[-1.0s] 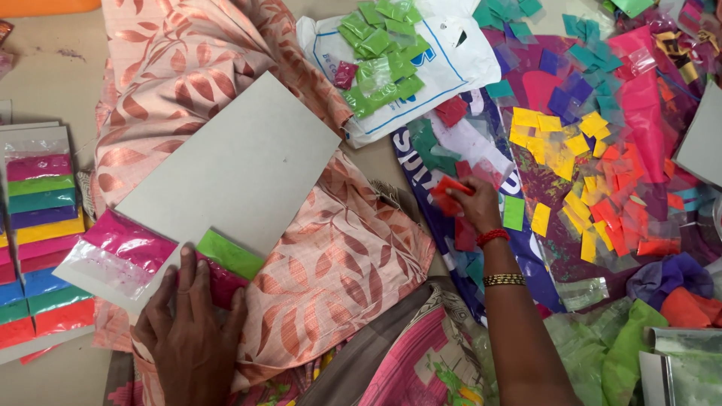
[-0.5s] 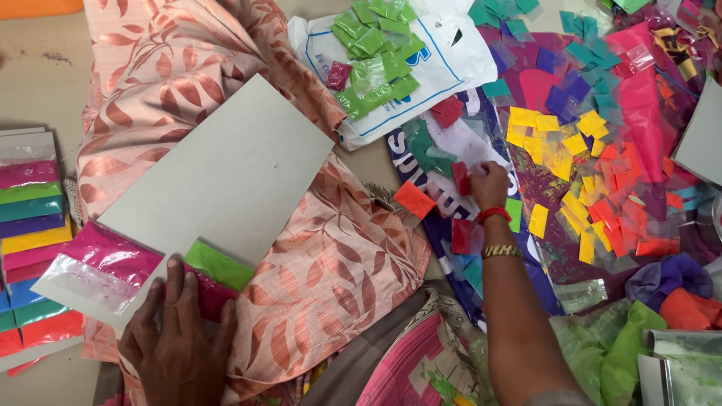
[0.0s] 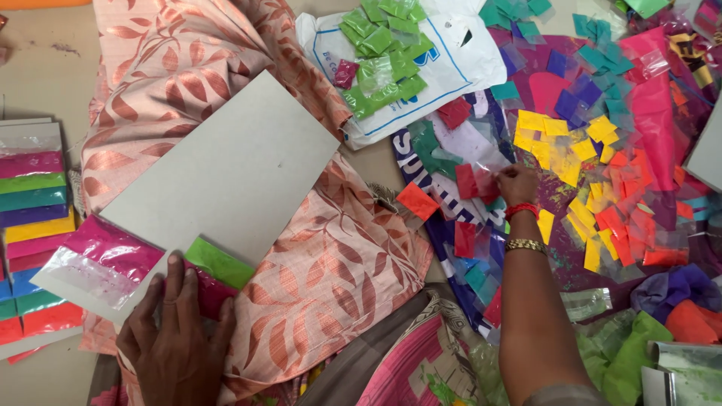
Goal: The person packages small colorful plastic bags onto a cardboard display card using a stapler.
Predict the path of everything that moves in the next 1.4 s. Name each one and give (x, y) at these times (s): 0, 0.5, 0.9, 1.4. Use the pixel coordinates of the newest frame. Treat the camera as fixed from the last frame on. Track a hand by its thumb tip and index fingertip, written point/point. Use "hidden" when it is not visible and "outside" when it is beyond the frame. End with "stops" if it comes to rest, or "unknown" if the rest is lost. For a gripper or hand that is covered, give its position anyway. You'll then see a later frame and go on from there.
red powder packet: (470, 180) (455, 176) (450, 186) (466, 218)
right hand: (494, 173)/(501, 171) (472, 165)/(474, 167) (462, 180)/(470, 179) (484, 212)/(490, 206)

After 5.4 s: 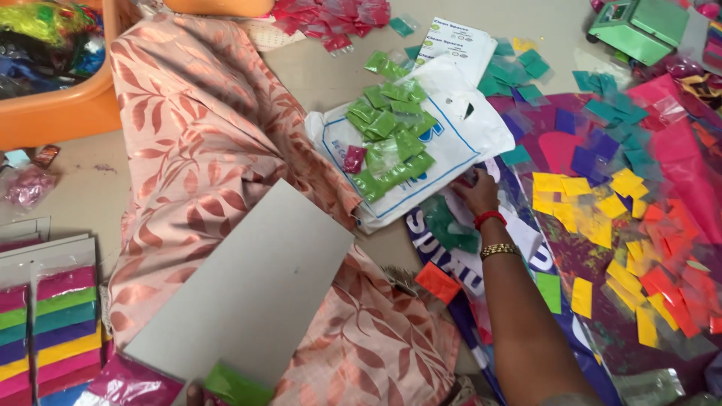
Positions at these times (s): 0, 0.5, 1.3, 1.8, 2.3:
red powder packet: (466, 178) (474, 195) (489, 293) (488, 301) (488, 301)
right hand: (455, 182)/(471, 171) (485, 197)/(481, 189) (486, 324)/(495, 300) (496, 263)/(509, 252) (510, 252)/(514, 246)

